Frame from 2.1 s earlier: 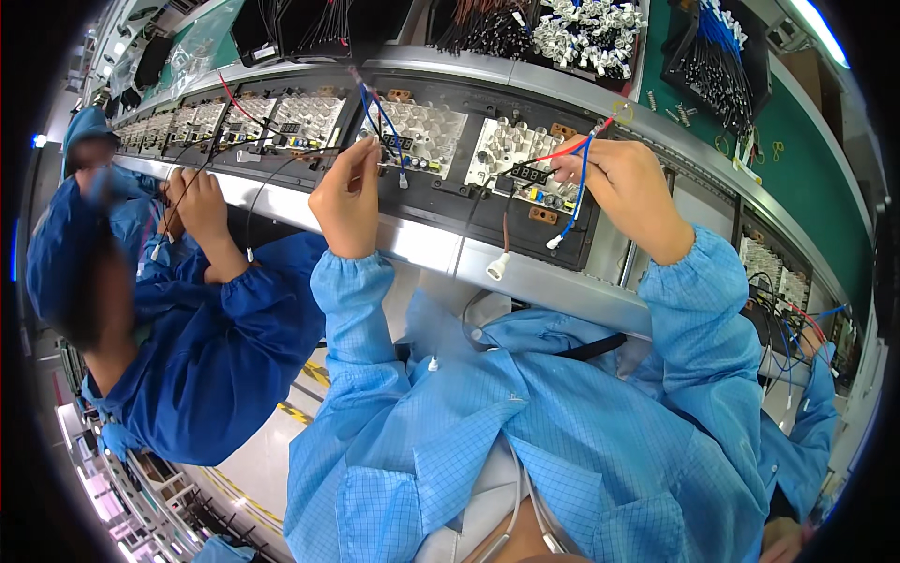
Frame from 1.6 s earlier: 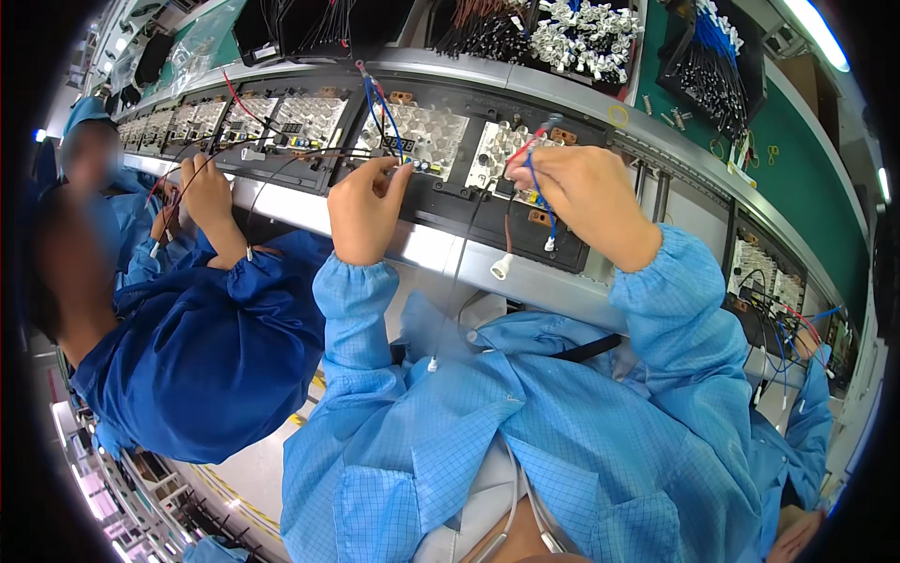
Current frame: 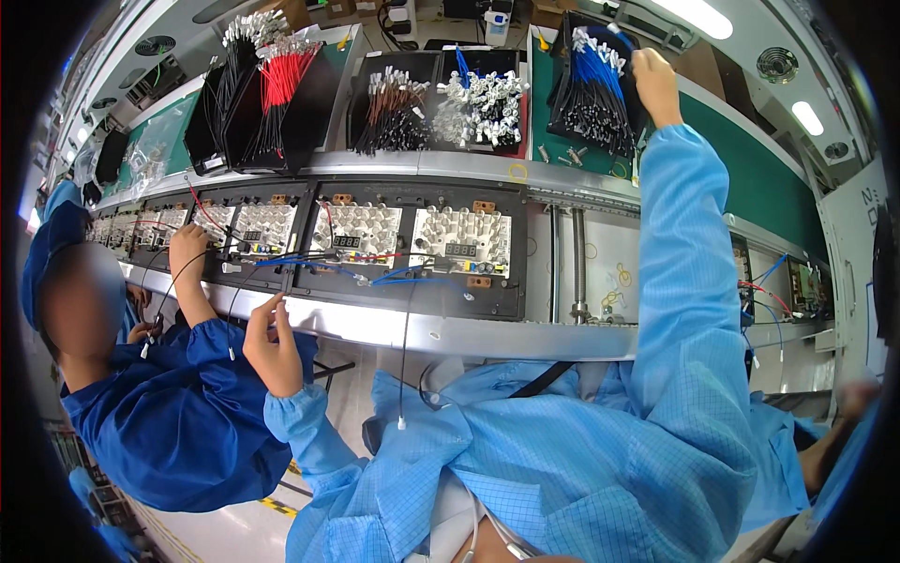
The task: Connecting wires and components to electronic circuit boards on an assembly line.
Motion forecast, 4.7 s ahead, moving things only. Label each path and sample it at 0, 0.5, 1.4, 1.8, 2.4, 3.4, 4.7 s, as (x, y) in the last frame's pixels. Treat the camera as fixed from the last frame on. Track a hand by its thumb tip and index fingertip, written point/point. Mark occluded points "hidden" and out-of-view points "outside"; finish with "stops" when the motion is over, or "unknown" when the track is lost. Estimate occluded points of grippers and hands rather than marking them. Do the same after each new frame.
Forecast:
blue wire with white connector: hidden hidden (362, 165) (294, 212) (237, 296) (301, 317) (363, 268)
blue wire with white connector: hidden hidden (545, 276) (525, 409) hidden hidden (641, 419)
left hand: (279, 305)/(279, 295) (360, 261)/(361, 217) (368, 254)/(372, 229) (349, 277)/(342, 255) (289, 311)/(285, 300) (303, 315)/(299, 305) (374, 271)/(370, 260)
right hand: (635, 57)/(637, 64) (623, 114)/(604, 114) (469, 183)/(460, 188) (516, 352)/(501, 355) (512, 374)/(502, 358) (597, 367)/(584, 365) (576, 424)/(563, 404)

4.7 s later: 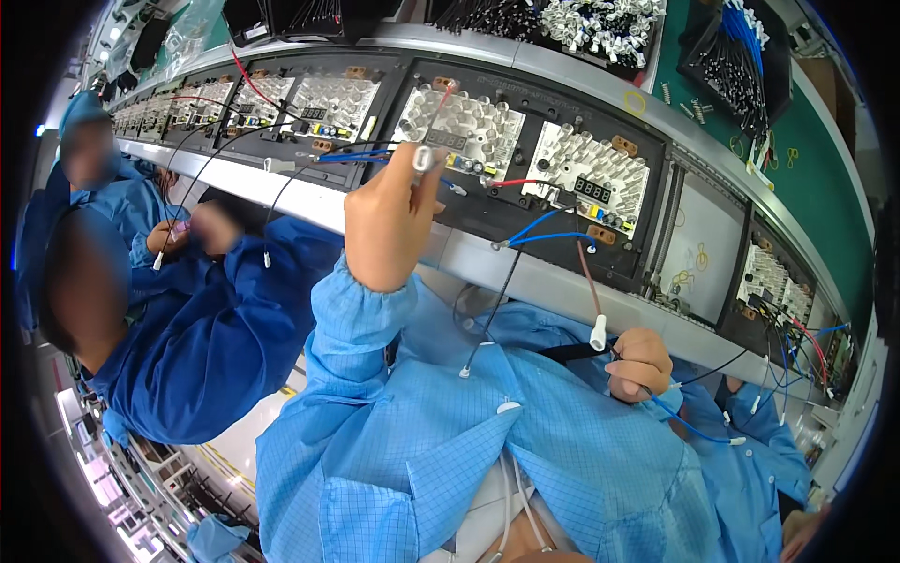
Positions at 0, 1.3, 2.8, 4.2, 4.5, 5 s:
blue wire with white connector: (422, 169) (397, 150) (411, 127) (406, 208) (441, 234) (441, 234)
blue wire with white connector: (672, 414) (697, 387) (692, 376) (676, 241) (665, 255) (652, 313)
left hand: (435, 174)/(433, 160) (419, 162)/(424, 145) (421, 161)/(418, 147) (410, 206)/(406, 171) (393, 245)/(397, 235) (383, 259)/(390, 252)
right hand: (615, 396)/(607, 367) (660, 361)/(651, 330) (659, 361)/(649, 329) (614, 205)/(610, 200) (618, 219)/(612, 217) (648, 284)/(655, 256)

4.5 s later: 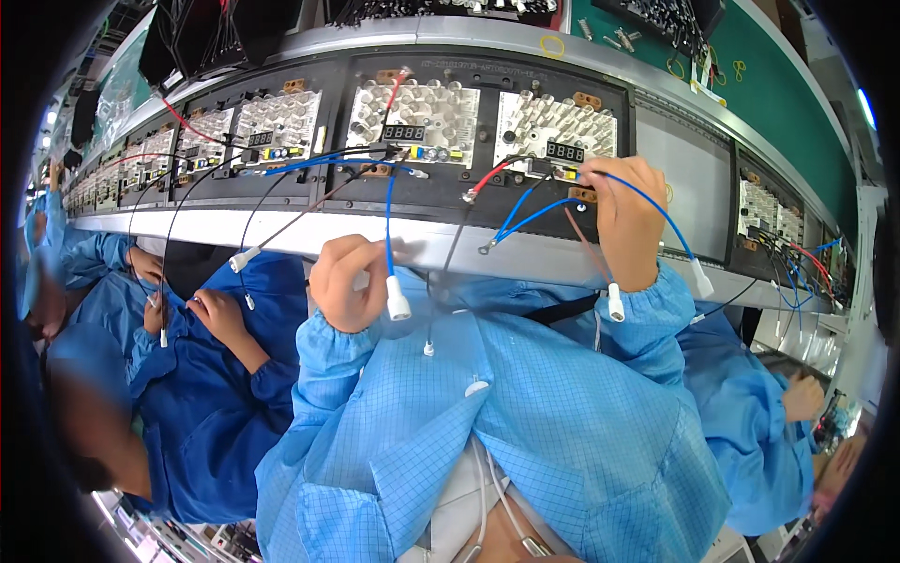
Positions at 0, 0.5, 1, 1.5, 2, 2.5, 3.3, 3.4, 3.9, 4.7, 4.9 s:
blue wire with white connector: (650, 201) (648, 259) (650, 258) (652, 263) (651, 255) (639, 193) outside outside outside hidden (663, 84)
left hand: (374, 251)/(377, 240) (367, 266)/(373, 258) (336, 278)/(348, 260) (376, 257)/(391, 262) (382, 253)/(397, 263) (359, 146)/(370, 149) outside outside outside (145, 20)/(153, 19) (286, 73)/(293, 74)
right hand: (595, 175)/(588, 174) (636, 232)/(638, 203) (640, 248)/(646, 234) (640, 253)/(643, 236) (630, 243)/(631, 225) (611, 183)/(610, 169) outside outside outside outside (564, 58)/(577, 40)

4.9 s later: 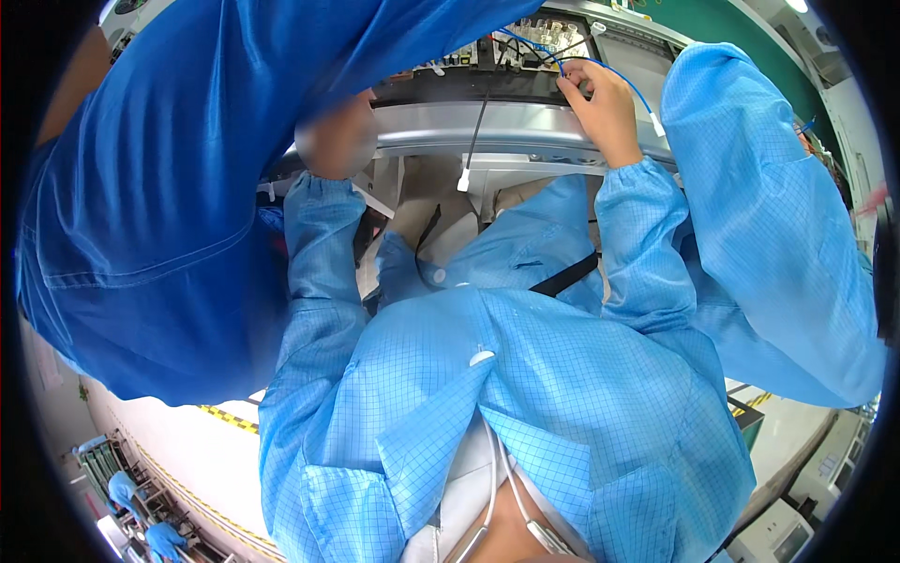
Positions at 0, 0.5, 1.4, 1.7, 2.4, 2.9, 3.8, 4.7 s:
blue wire with white connector: (627, 82) (640, 120) (642, 153) (644, 160) (655, 174) (649, 184) (650, 165) (650, 165)
left hand: (363, 82)/(364, 87) (397, 108)/(396, 113) (407, 140)/(410, 124) (402, 152)/(398, 133) (428, 148)/(398, 106) (444, 178)/(444, 140) (394, 190)/(403, 172) (408, 197)/(413, 164)
right hand: (563, 76)/(569, 63) (581, 114)/(585, 102) (620, 138)/(614, 118) (613, 152)/(608, 123) (640, 162)/(639, 138) (634, 177)/(636, 159) (638, 155)/(641, 130) (633, 163)/(637, 125)

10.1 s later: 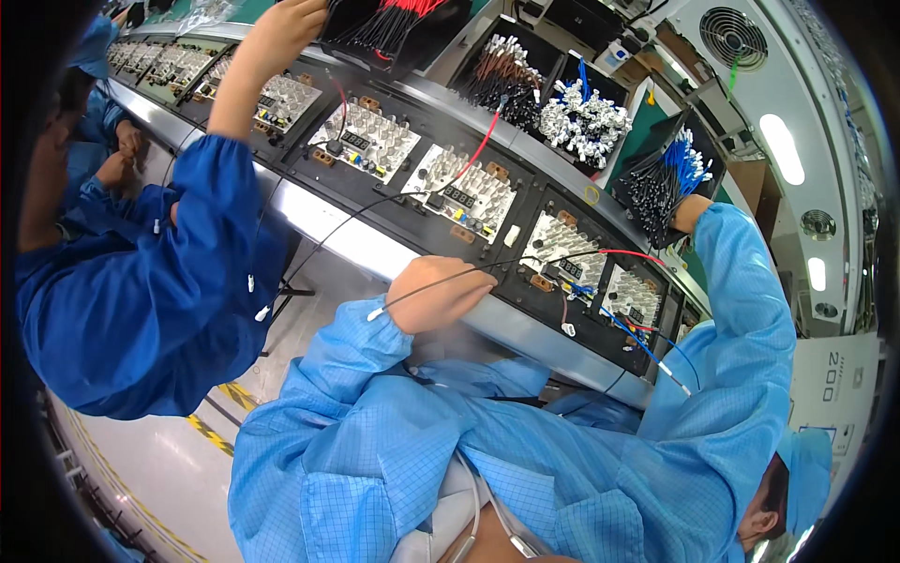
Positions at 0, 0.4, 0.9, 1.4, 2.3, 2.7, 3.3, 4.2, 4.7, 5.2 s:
black bin of blue wires: (669, 180) (670, 183) (671, 179) (667, 176) (666, 172) (665, 172) (665, 173) (657, 167) (669, 169) (725, 209)
left hand: (483, 291)/(487, 282) (484, 289)/(488, 282) (486, 292)/(491, 282) (483, 290)/(488, 280) (466, 281)/(475, 275) (464, 281)/(473, 276) (464, 280)/(472, 273) (455, 277)/(463, 269) (449, 273)/(454, 267) (439, 267)/(448, 263)
right hand: (671, 218)/(664, 215) (674, 223)/(673, 219) (673, 222)/(673, 221) (672, 221)/(677, 220) (669, 229)/(676, 225) (668, 228)/(678, 224) (668, 236)/(678, 229) (701, 193)/(705, 194) (706, 188)/(707, 196) (748, 227)/(749, 230)

